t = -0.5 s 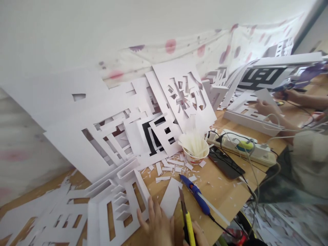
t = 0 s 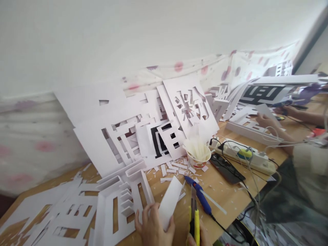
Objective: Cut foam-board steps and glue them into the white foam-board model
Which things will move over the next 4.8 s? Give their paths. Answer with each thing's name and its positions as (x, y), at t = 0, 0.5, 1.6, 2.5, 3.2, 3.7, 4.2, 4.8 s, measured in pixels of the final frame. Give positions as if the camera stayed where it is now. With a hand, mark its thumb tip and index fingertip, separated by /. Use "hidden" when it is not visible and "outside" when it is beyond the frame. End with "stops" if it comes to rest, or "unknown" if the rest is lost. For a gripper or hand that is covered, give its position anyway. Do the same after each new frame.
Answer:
white foam-board model: (123, 202) (123, 202) (123, 202) (123, 202) (135, 204) (129, 207) (135, 212) (143, 202)
yellow utility knife: (195, 220) (192, 223) (162, 215) (170, 225) (164, 201) (161, 187) (167, 195) (176, 200)
rectangular white foam-board strip: (170, 202) (87, 239) (99, 215) (105, 215) (109, 211) (107, 206) (112, 206) (124, 191)
left hand: (166, 215)/(162, 206) outside (105, 232)/(106, 218) (111, 235)/(110, 219) (107, 238)/(109, 221) (97, 231)/(104, 213) (98, 230)/(103, 215) (114, 203)/(115, 195)
right hand: (160, 217)/(163, 205) (175, 231)/(181, 231) (159, 221)/(159, 211) (167, 228)/(166, 222) unknown

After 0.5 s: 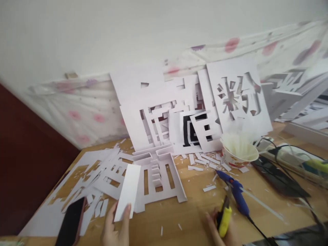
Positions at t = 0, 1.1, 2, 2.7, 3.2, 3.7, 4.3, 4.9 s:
white foam-board model: (156, 176) (156, 176) (156, 176) (165, 180) (159, 180) (165, 186) (172, 180) (170, 182)
yellow utility knife: (224, 215) (189, 197) (197, 208) (194, 186) (191, 172) (198, 182) (207, 189) (207, 191)
rectangular white foam-board strip: (128, 191) (136, 178) (141, 179) (143, 178) (141, 174) (145, 174) (155, 166) (151, 167)
left hand: (127, 204)/(119, 201) (140, 192)/(142, 182) (145, 196)/(146, 183) (141, 197)/(145, 184) (133, 189)/(139, 178) (135, 189)/(140, 179) (146, 173)/(147, 167) (143, 178)/(144, 174)
right hand: (205, 215)/(210, 218) (186, 201)/(185, 192) (194, 210)/(193, 205) unknown

